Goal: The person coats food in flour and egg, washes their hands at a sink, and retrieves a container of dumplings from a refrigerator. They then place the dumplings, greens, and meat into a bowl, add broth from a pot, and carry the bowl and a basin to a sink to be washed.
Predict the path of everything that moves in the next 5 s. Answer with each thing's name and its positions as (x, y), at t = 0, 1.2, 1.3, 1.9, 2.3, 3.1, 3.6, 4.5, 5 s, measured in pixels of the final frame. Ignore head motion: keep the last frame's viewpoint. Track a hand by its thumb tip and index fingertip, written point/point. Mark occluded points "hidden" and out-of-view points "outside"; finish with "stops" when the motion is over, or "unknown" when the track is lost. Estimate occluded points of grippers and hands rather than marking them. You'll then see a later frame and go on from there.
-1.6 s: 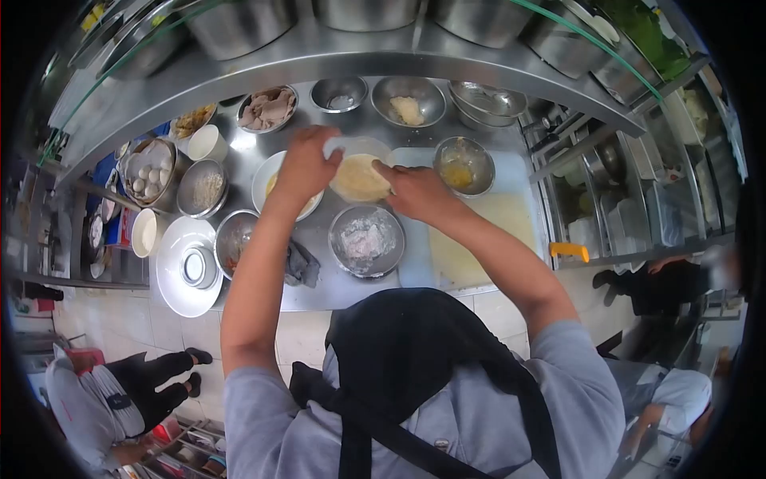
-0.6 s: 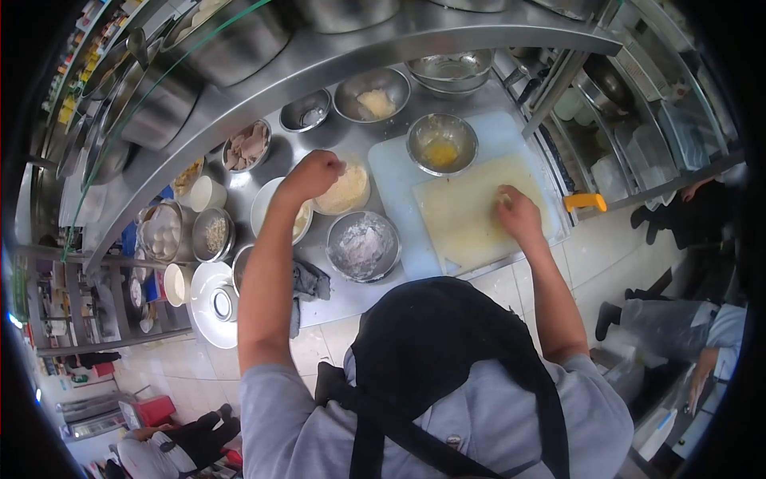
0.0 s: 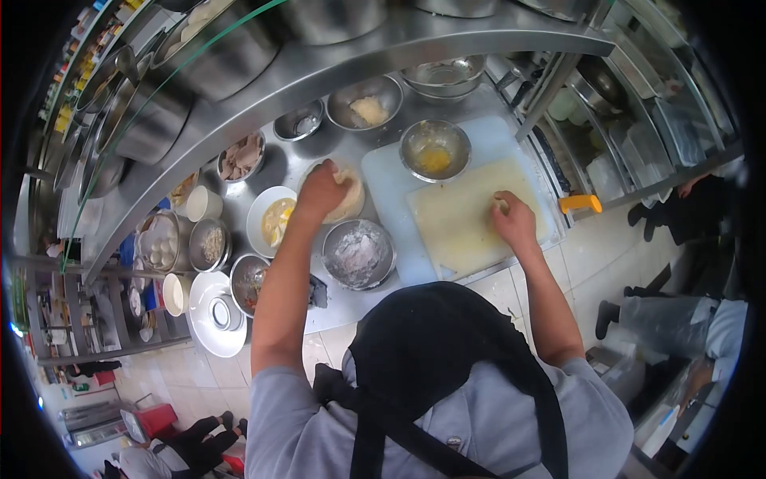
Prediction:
pale fillet piece: (342, 182) (339, 194) (339, 194) (337, 195) (337, 193) (370, 108) (370, 108) hidden hidden
pale fillet piece: (357, 254) (357, 254) (357, 254) (357, 254) (357, 254) (357, 254) (353, 253) (424, 153) (429, 165)
left hand: (347, 180)/(333, 169) (336, 190)/(333, 189) (342, 190)/(339, 197) (338, 181)/(333, 183) (333, 196)/(322, 186) (345, 180)/(344, 178) (330, 193)/(331, 188) (332, 190)/(331, 182) (333, 190)/(332, 181)
right hand: (496, 206)/(499, 195) (497, 203)/(498, 196) (498, 203)/(499, 196) (498, 203)/(499, 196) (497, 204)/(498, 197) (456, 222)/(456, 209) (366, 260)/(361, 251) (430, 162)/(436, 158) (434, 152)/(440, 148)

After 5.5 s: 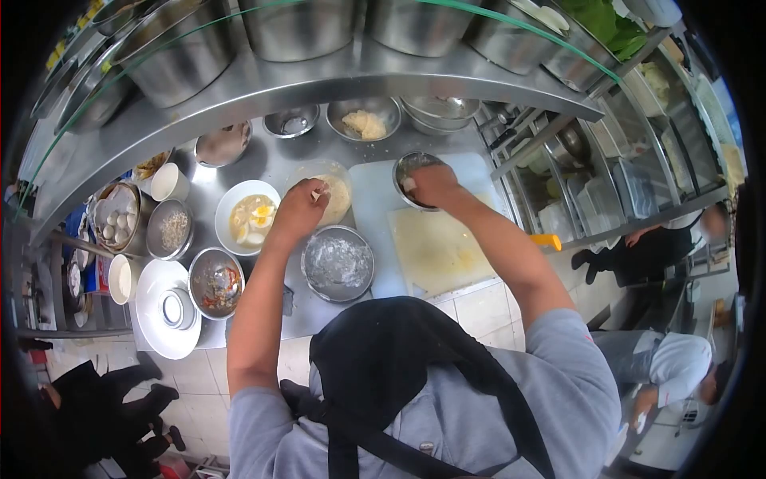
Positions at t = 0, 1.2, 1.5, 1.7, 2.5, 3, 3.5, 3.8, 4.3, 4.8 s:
pale fillet piece: (410, 183) (437, 180) (426, 182) (424, 184) (426, 186) (417, 180) (439, 176) (438, 170) (323, 201) (322, 208)
left hand: (325, 196)/(323, 188) (322, 193)/(317, 184) (323, 194)/(319, 185) (324, 196)/(320, 186) (322, 194)/(320, 183) (329, 197)/(326, 186) (344, 205)/(349, 196) (325, 195)/(329, 181) (279, 185)/(279, 170) (318, 218)/(319, 206)
right hand: (416, 188)/(422, 183) (442, 170)/(444, 163) (437, 184)/(438, 181) (438, 191)/(440, 186) (436, 171)/(440, 168) (422, 187)/(424, 186) (446, 166)/(449, 166) (444, 161)/(448, 162) (357, 202)/(339, 189) (470, 224)/(468, 206)

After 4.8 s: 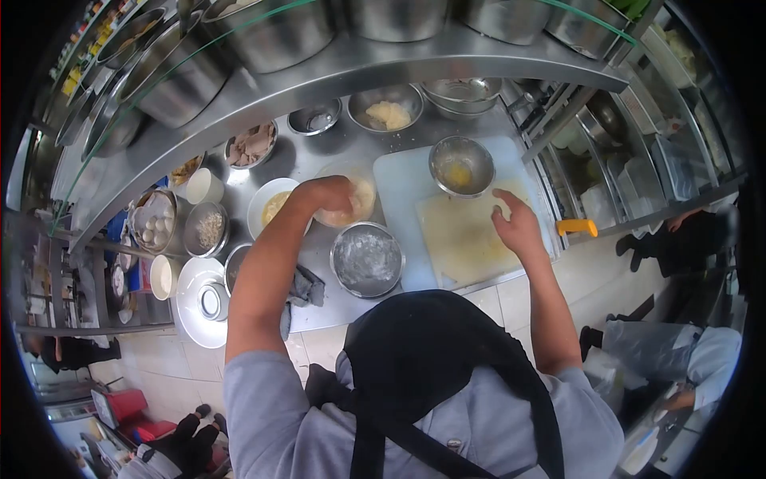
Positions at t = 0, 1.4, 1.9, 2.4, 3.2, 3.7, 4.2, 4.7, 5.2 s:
left hand: (345, 211)/(347, 199) (350, 189)/(345, 188) (346, 208)/(343, 185) (331, 217)/(333, 199) (361, 196)/(358, 202) (351, 204)/(336, 193) (350, 193)/(343, 186) (352, 193)/(348, 197) (344, 202)/(334, 195)
right hand: (496, 210)/(494, 192) (508, 223)/(510, 212) stops

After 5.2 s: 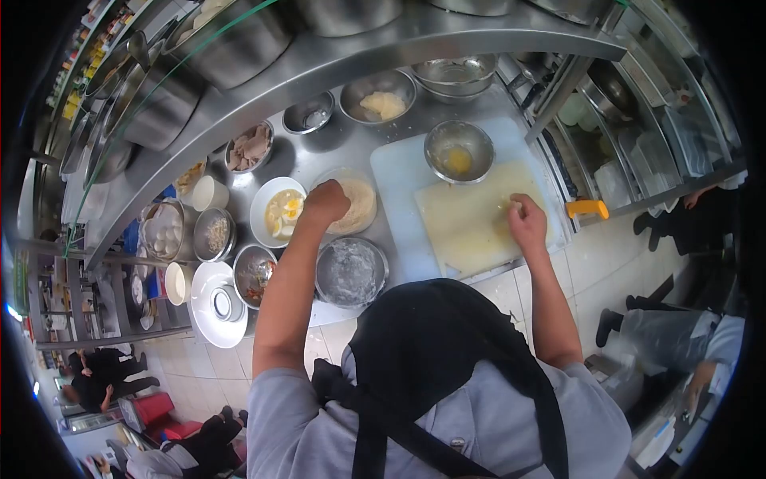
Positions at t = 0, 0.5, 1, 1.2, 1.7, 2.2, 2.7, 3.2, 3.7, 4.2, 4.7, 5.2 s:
steel bowl of beaten egg: (458, 152) (458, 152) (458, 153) (460, 161) (347, 274) (317, 311) (228, 318) (175, 382) (171, 387) (178, 403) (140, 359) (110, 258)
steel bowl of flour: (351, 272) (351, 272) (351, 272) (351, 272) (351, 272) (277, 350) (162, 366) (128, 415) (133, 405) (142, 402) (102, 350) (76, 221)
clear plastic tub of breadcrumbs: (346, 201) (346, 201) (346, 201) (346, 201) (346, 201) (346, 201) (350, 193) (294, 261) (90, 334) (57, 325) (69, 327) hidden
pale fillet piece: (347, 208) (345, 158) (376, 104) (376, 104) (376, 104) (376, 104) hidden hidden hidden hidden hidden hidden
left hand: (341, 198)/(332, 191) (342, 152)/(337, 156) (307, 236)/(306, 251) (300, 333)/(307, 344) (292, 396)/(296, 402) (291, 338)/(295, 347) (212, 337)/(220, 347) (174, 396)/(182, 402) (174, 401)/(181, 405) (182, 414)/(187, 414) (140, 372)/(144, 373) (103, 268)/(107, 273)
right hand: (514, 205)/(514, 197) (513, 206)/(514, 199) (492, 158)/(491, 166) (486, 163)/(481, 162) (376, 266)/(384, 260) (344, 302)/(343, 296) (374, 223)/(371, 203) (306, 262)/(316, 258) (83, 320)/(85, 324) (53, 317)/(54, 316) (64, 315)/(63, 316) (82, 206)/(86, 198)

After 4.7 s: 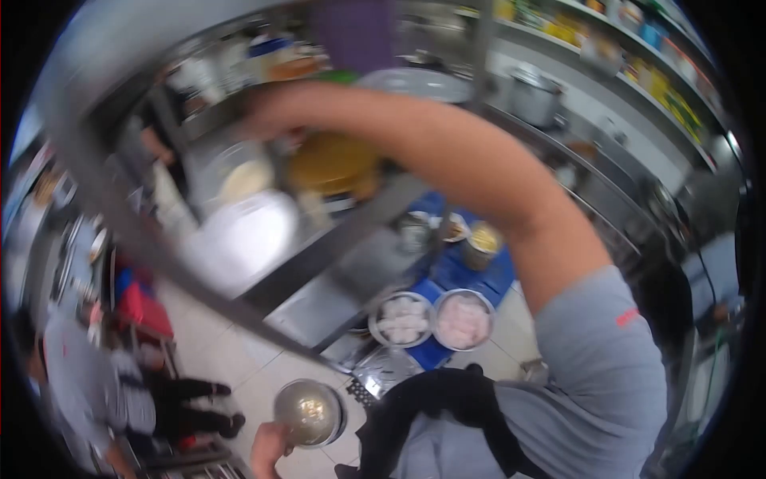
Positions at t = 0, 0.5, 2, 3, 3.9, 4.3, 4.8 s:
steel bowl of beaten egg: (308, 413) (479, 282) (601, 175) stops
steel bowl of flour: (315, 416) (484, 288) hidden hidden hidden hidden hidden
left hand: (289, 434)/(292, 438) (476, 282)/(470, 299) (605, 160)/(605, 163) (614, 157)/(613, 157) (605, 152)/(606, 156) (611, 149)/(611, 152) (603, 153)/(604, 156)
right hand: (268, 139)/(265, 135) (603, 213)/(601, 211) (603, 142)/(602, 146) (607, 152)/(604, 153) (610, 147)/(606, 148) (609, 149)/(604, 151) (603, 153)/(603, 155)

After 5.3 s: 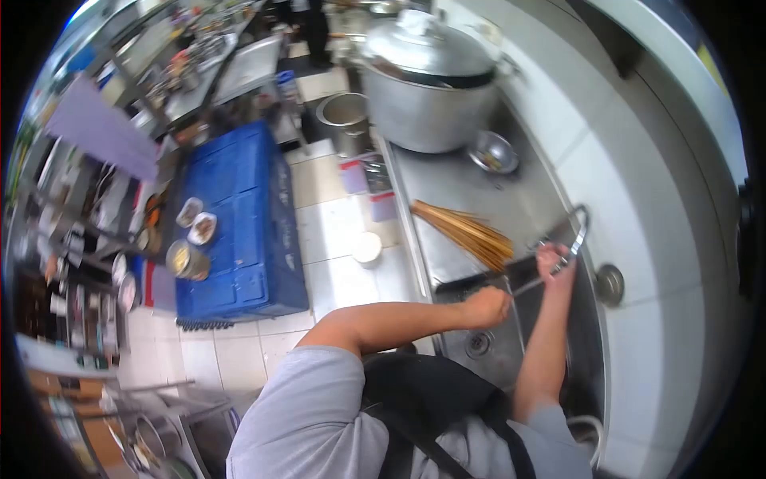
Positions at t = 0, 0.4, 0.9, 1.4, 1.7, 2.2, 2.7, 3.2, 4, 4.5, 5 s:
left hand: (500, 310)/(499, 310) (370, 289)/(364, 293) (228, 320)/(222, 297) (158, 337)/(159, 340) (148, 351)/(149, 355) (109, 318)/(112, 319) (101, 321)/(103, 325) (97, 251)/(99, 254) (119, 167)/(120, 169) (140, 124)/(141, 126) (160, 84)/(161, 86)
right hand: (560, 246)/(552, 244) (503, 280)/(507, 294) (320, 324)/(332, 302) (170, 276)/(177, 276) (99, 291)/(102, 292) (91, 294)/(93, 296) (93, 284)/(97, 284) (115, 261)/(118, 263) (128, 166)/(130, 168) (143, 109)/(145, 112) (159, 68)/(160, 69)

